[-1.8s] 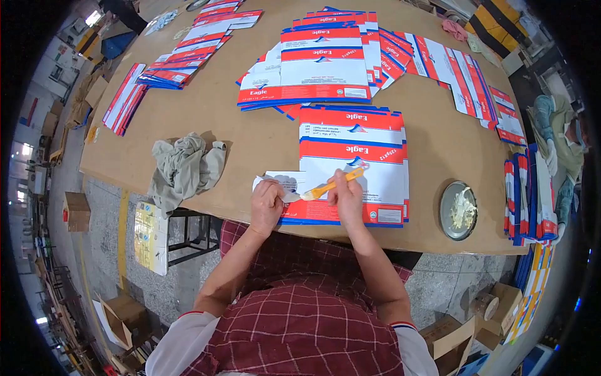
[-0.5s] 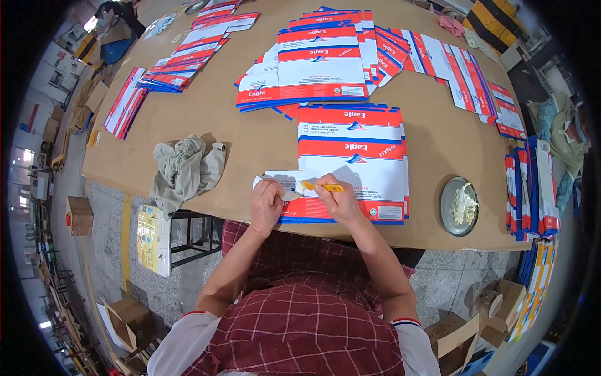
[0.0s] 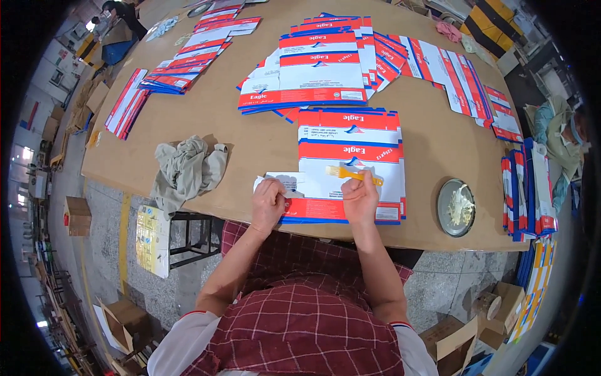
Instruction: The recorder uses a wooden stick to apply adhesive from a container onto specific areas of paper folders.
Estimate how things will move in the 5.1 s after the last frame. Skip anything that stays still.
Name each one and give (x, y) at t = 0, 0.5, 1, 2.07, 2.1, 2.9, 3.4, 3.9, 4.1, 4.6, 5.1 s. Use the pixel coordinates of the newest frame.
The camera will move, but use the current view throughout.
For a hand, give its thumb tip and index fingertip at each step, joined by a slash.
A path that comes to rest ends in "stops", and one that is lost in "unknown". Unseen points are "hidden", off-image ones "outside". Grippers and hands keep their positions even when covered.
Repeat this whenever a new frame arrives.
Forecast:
yellow glue brush: (355, 175) (356, 173) (360, 173) (372, 197) (370, 195) (347, 172) (445, 202) (475, 211) (473, 207) (469, 205) (476, 219)
flat Eagle carton sheet: (321, 70) (321, 70) (321, 70) (317, 60) (311, 61) (351, 172) (355, 170) (352, 166) stops
left hand: (277, 194)/(279, 192) (290, 198)/(298, 189) (278, 129)/(279, 111) (268, 107)/(264, 105) (266, 107)/(261, 105) (290, 212)/(290, 199) (290, 189)/(290, 175) (282, 179)/(283, 169) (283, 181)/(283, 171) (284, 181)/(284, 170) (276, 187)/(279, 174)
right hand: (371, 171)/(363, 172) (370, 169)/(362, 170) (373, 170)/(367, 173) (388, 189)/(379, 194) (387, 188)/(379, 194) (361, 169)/(354, 171) (454, 209)/(449, 206) (483, 205)/(476, 210) (481, 201)/(475, 207) (475, 201)/(473, 208) (488, 220)/(477, 222)

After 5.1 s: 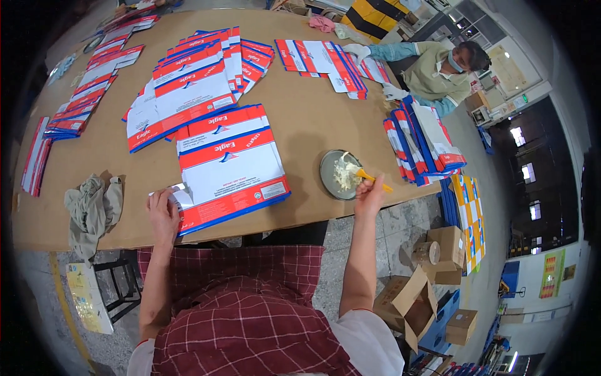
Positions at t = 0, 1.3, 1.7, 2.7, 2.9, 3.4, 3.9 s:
yellow glue brush: (370, 179) (221, 196) (224, 198) (213, 189) (215, 195) stops
left hand: (171, 205)/(171, 191) (179, 214)/(180, 215) stops
right hand: (383, 176)/(371, 181) (226, 183)/(222, 195) (225, 187)/(225, 198) (207, 185)/(211, 193) (211, 188)/(215, 196) (212, 191)/(216, 198) (210, 194)/(214, 201)

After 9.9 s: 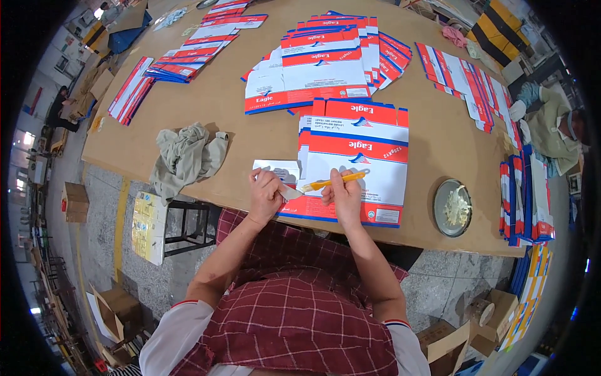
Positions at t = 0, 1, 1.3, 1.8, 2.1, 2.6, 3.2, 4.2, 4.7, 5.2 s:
yellow glue brush: (334, 180) (336, 183) (326, 179) (305, 181) (344, 173) (355, 167) (360, 171) (347, 177) stops
flat Eagle carton sheet: (357, 164) (357, 164) (353, 163) (341, 163) (356, 163) (354, 161) (350, 163) hidden hidden hidden
flat Eagle carton sheet: (323, 69) (323, 69) (323, 69) (323, 69) (323, 69) (323, 69) (317, 70) (347, 164) stops
left hand: (277, 190)/(280, 189) (275, 189)/(280, 188) (272, 188)/(278, 186) (266, 188)/(265, 190) (275, 176)/(281, 169) (317, 210)/(307, 176) (278, 115)/(275, 97) (287, 176)/(296, 163) stops
right hand: (335, 170)/(334, 183) (337, 174)/(336, 185) (328, 169)/(328, 180) (307, 174)/(307, 180) (346, 165)/(343, 171) (363, 161)/(361, 165) (368, 163)/(366, 168) (356, 169)/(353, 175) stops

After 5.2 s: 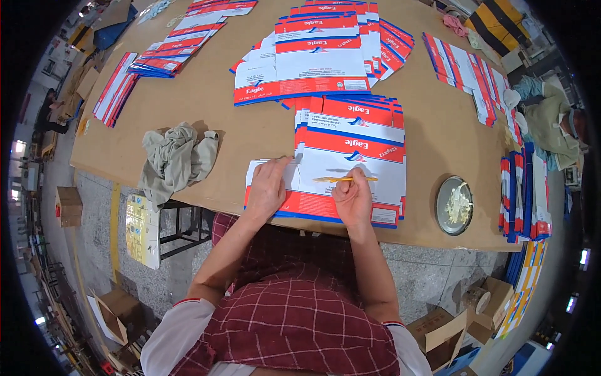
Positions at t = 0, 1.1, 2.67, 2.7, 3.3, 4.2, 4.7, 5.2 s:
yellow glue brush: (346, 179) (344, 182) (321, 193) (322, 192) (328, 184) (322, 181) (328, 178) (324, 182)
left hand: (279, 179)/(289, 160) (273, 179)/(278, 179) (276, 179)/(273, 184) stops
right hand: (357, 171)/(354, 177) (349, 175)/(347, 181) (314, 187)/(320, 194) (314, 187)/(320, 194) (322, 176)/(325, 188) (321, 170)/(322, 184) (328, 169)/(329, 180) (321, 180)/(322, 183)

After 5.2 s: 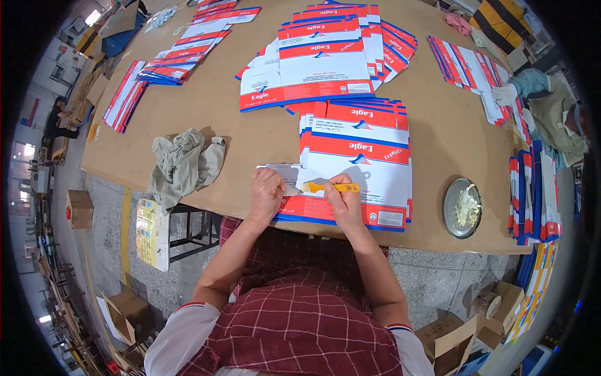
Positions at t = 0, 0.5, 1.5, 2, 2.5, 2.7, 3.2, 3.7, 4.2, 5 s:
yellow glue brush: (331, 187) (330, 186) (327, 185) (328, 185) (326, 186) (344, 181) (347, 172) (356, 169) (353, 195) (342, 191)
flat Eagle carton sheet: (323, 61) (323, 61) (323, 61) (323, 61) (323, 61) (323, 61) (323, 61) (323, 62) (354, 172) (348, 166)
left hand: (280, 184)/(279, 188) (278, 183)/(278, 188) (275, 184)/(278, 186) (276, 184)/(278, 187) (274, 184)/(276, 187) (273, 183)/(276, 184) (289, 187)/(290, 183) (273, 102)/(272, 87) (283, 219)/(289, 199) (274, 200)/(279, 192)
right hand: (327, 185)/(329, 187) (328, 183)/(328, 185) (326, 180)/(326, 185) (326, 177)/(330, 187) (324, 178)/(329, 189) (350, 170)/(347, 181) (357, 168)/(351, 172) (364, 163)/(358, 166) (350, 185)/(350, 189) (348, 184)/(347, 189)

